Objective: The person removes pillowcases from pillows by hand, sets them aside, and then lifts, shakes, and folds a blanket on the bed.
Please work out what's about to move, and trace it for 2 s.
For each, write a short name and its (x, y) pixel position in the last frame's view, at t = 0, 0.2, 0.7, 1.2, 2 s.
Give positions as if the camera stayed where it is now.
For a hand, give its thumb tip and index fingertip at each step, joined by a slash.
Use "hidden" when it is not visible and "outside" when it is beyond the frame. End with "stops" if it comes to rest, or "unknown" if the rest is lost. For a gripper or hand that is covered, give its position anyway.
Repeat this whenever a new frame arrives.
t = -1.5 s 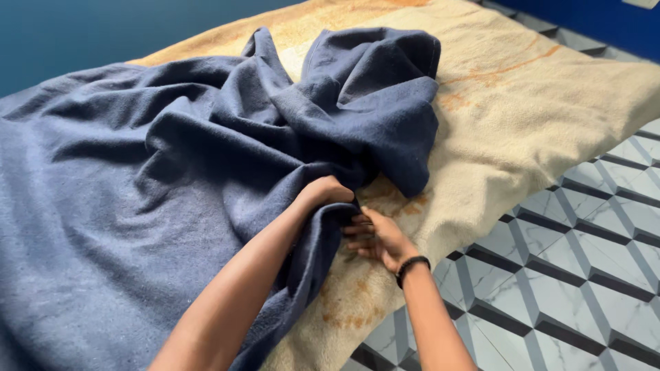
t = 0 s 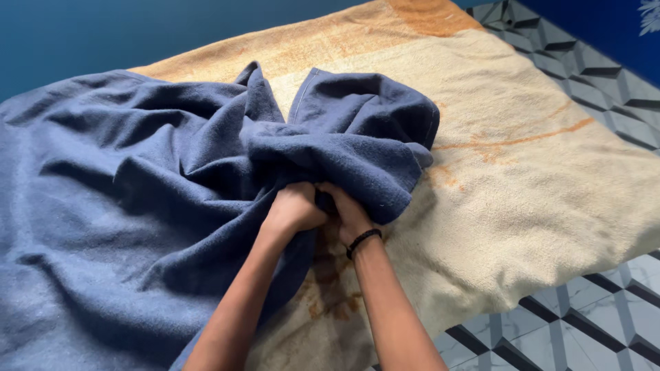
blue blanket: (196, 185) (209, 183) (256, 143) (240, 158) (274, 151)
left hand: (326, 216)/(311, 203) (332, 195)/(322, 185) (347, 159)/(339, 150) (339, 148)/(321, 152) (373, 119)/(362, 124)
right hand: (323, 185)/(319, 182) (334, 174)/(331, 170) (357, 139)/(361, 145) (356, 151)/(345, 152) (375, 141)/(369, 134)

